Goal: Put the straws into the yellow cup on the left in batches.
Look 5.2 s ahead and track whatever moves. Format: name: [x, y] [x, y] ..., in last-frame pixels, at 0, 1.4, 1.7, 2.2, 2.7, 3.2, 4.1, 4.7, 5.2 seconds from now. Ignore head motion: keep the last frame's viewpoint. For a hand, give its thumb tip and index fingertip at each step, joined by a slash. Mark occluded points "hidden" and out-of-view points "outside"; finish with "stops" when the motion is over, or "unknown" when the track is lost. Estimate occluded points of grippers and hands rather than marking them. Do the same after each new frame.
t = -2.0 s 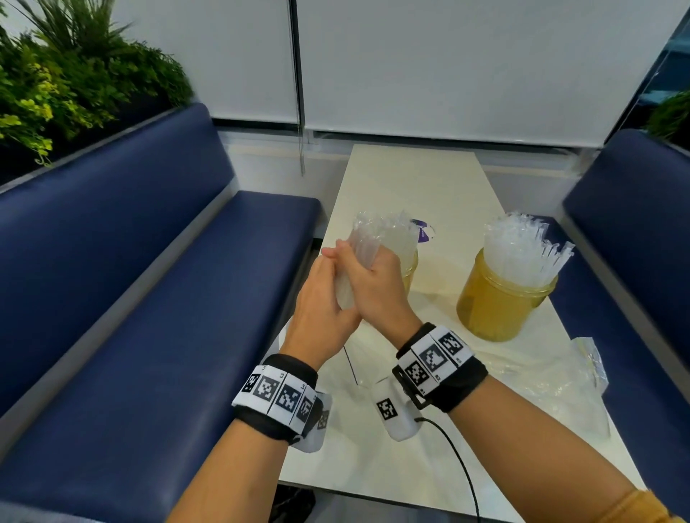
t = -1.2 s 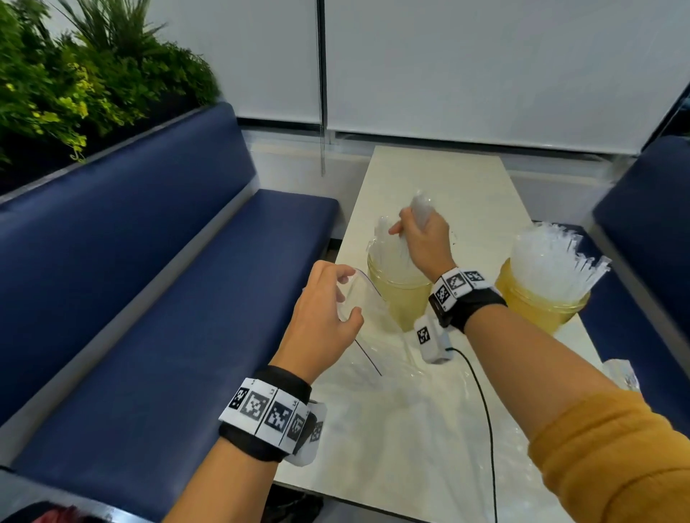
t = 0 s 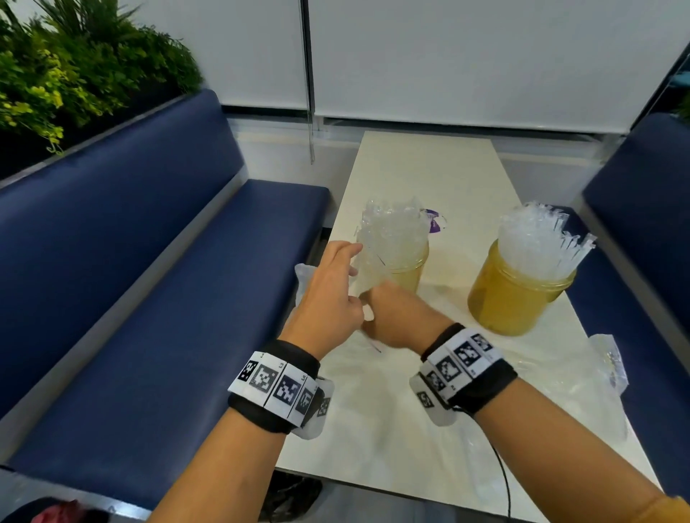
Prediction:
clear zip bag with purple seal: [350, 313] [330, 337] [354, 345] [351, 348] [351, 323] [353, 322] [363, 315] [355, 315] [301, 324]
bundle of clear wrapped straws: hidden [361, 283] [354, 278] [356, 254] [442, 123] [404, 204] [377, 229] hidden hidden
left hand: [348, 298]/[363, 248] [371, 295]/[363, 280] [372, 280]/[363, 271] [362, 278]/[355, 266] [360, 288]/[349, 270] [358, 284]/[352, 268] [346, 297]/[359, 249] [344, 315]/[364, 256] [382, 342]/[363, 276]
right hand: [354, 316]/[365, 313] [338, 251]/[368, 253] [333, 213]/[348, 254] [325, 245]/[325, 260] [429, 83]/[430, 93] [380, 203]/[400, 195] [388, 198]/[392, 221] [358, 336]/[363, 326] [358, 304]/[350, 292]

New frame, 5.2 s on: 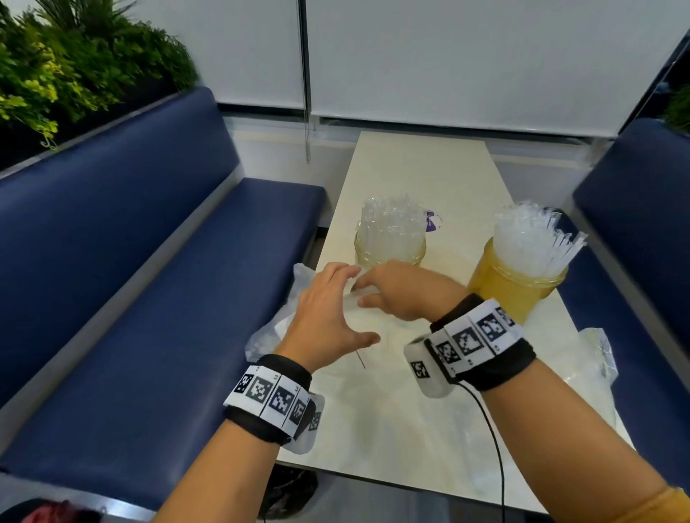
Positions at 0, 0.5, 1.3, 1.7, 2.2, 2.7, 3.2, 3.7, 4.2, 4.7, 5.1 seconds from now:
clear zip bag with purple seal: [302, 318] [348, 340] [350, 316] [350, 313] [356, 306] [358, 306] [357, 307] [360, 320] [289, 316] [347, 333] [356, 321]
bundle of clear wrapped straws: [354, 299] [348, 237] [396, 182] [392, 201] [377, 215] hidden hidden hidden hidden hidden hidden
bundle of clear wrapped straws: hidden hidden hidden hidden hidden hidden hidden hidden [357, 276] [361, 233] [391, 181]
left hand: [382, 335]/[362, 271] [351, 271]/[356, 261] [354, 281]/[346, 265] [350, 276]/[344, 259] [337, 288]/[351, 243] [340, 299]/[366, 244] [340, 307]/[368, 253] [367, 319]/[371, 258] [363, 287]/[359, 279] [359, 261]/[356, 242] [356, 283]/[343, 278]
right hand: [358, 298]/[350, 287] [315, 235]/[348, 261] [385, 174]/[404, 193] [382, 196]/[406, 137] [385, 188]/[386, 194] [351, 340]/[362, 325] [359, 342]/[360, 320] [365, 314]/[374, 306] [343, 246]/[365, 249] [323, 222]/[348, 206] [378, 141]/[384, 182]

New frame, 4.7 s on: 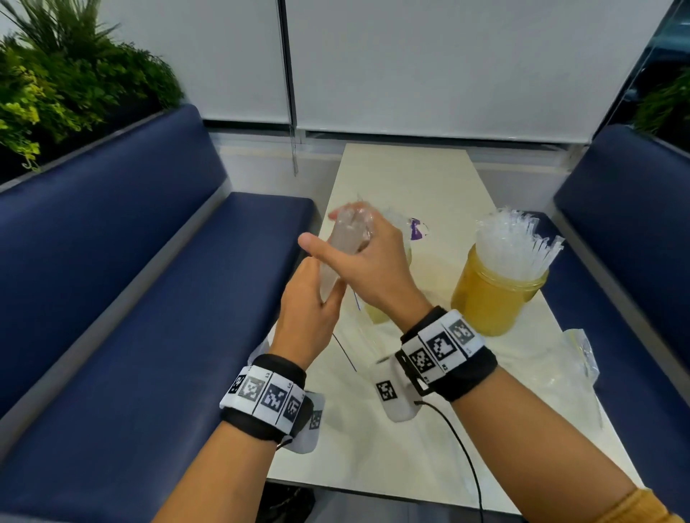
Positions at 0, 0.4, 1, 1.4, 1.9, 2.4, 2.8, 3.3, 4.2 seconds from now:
clear zip bag with purple seal: [334, 345] [344, 333] [345, 323] [345, 320] [347, 320] [341, 316] [350, 316] [360, 318] [350, 330]
bundle of clear wrapped straws: [343, 246] [369, 195] [380, 199] [382, 203] [367, 231] hidden hidden hidden hidden
left hand: [344, 273]/[341, 254] [342, 295]/[329, 290] [339, 282]/[332, 265] [335, 280]/[329, 264] [322, 288]/[333, 264] [334, 316]/[350, 259] [339, 327]/[365, 269] [327, 320]/[350, 263] [283, 277]/[283, 263]
right hand: [305, 237]/[330, 220] [355, 158]/[363, 196] [368, 199]/[383, 215] [357, 179]/[400, 142] [362, 210]/[370, 218] [342, 314]/[347, 308] [346, 342]/[348, 335] [383, 334]/[375, 321] [399, 313]/[398, 309]

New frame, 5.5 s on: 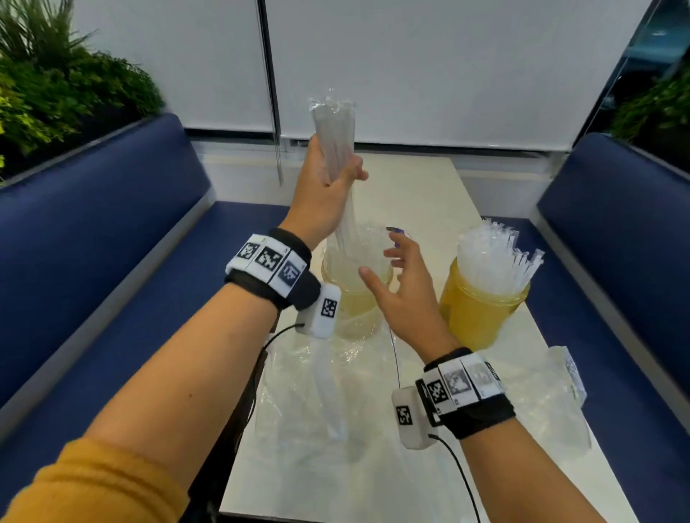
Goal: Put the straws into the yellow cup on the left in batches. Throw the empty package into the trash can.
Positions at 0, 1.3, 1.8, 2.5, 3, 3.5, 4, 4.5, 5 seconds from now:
clear zip bag with purple seal: [329, 388] [329, 388] [329, 388] [329, 388] [329, 388] [329, 388] [330, 391] [490, 382] [477, 409]
bundle of clear wrapped straws: [337, 173] [353, 198] [356, 211] [343, 240] hidden hidden hidden hidden hidden
left hand: [358, 158]/[344, 147] [383, 236]/[358, 212] [367, 258]/[349, 230] [360, 263]/[344, 219] [356, 237]/[359, 218] [337, 238]/[335, 218] [273, 365]/[281, 379] [397, 348]/[388, 355] [449, 390]/[421, 391]
right hand: [361, 268]/[391, 235] [328, 122]/[348, 145] [329, 142]/[349, 162] [349, 214]/[347, 203] [361, 231]/[364, 222] [386, 218]/[393, 208] [378, 334]/[378, 360] [612, 322]/[625, 363] [536, 396]/[542, 402]

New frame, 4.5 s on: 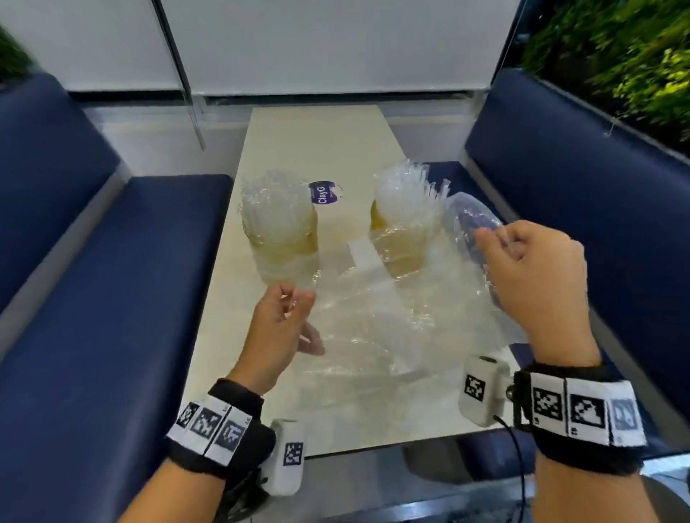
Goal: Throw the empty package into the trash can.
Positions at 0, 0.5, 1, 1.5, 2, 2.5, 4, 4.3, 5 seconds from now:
clear zip bag with purple seal: [394, 302] [405, 335] [364, 335] [310, 321] [278, 307] [292, 332] [174, 340] hidden hidden
crumpled clear plastic bag: [442, 329] [442, 329] [377, 327] [305, 314] [233, 286] [251, 345] [41, 375] hidden hidden
left hand: [311, 289]/[306, 298] [376, 323]/[354, 330] [319, 309]/[319, 296] [257, 299]/[263, 271] [219, 286]/[232, 280] [197, 299]/[222, 320] [121, 302]/[141, 290] unknown
right hand: [488, 228]/[501, 264] [453, 314]/[458, 318] [428, 325]/[439, 315] [378, 323]/[360, 299] [343, 305]/[343, 273] [386, 298]/[374, 299] [301, 341]/[299, 308] unknown

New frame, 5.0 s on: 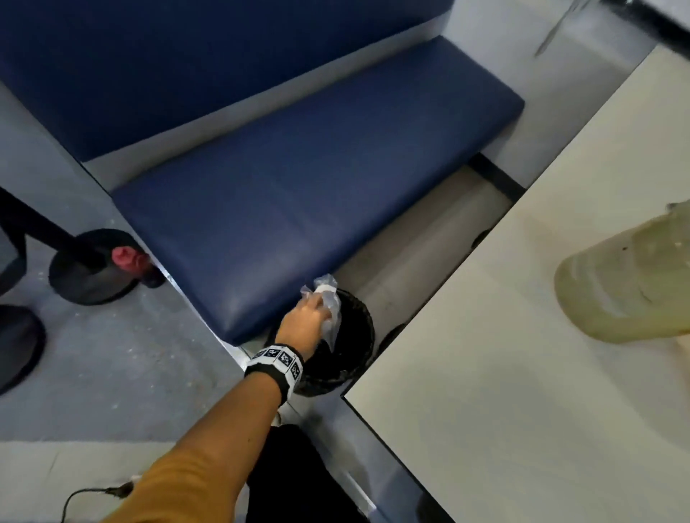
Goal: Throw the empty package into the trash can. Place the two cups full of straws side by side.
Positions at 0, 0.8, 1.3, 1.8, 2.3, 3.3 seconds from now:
pale yellow cup: [631, 283] [631, 283] [631, 283] [648, 294] [670, 313] outside

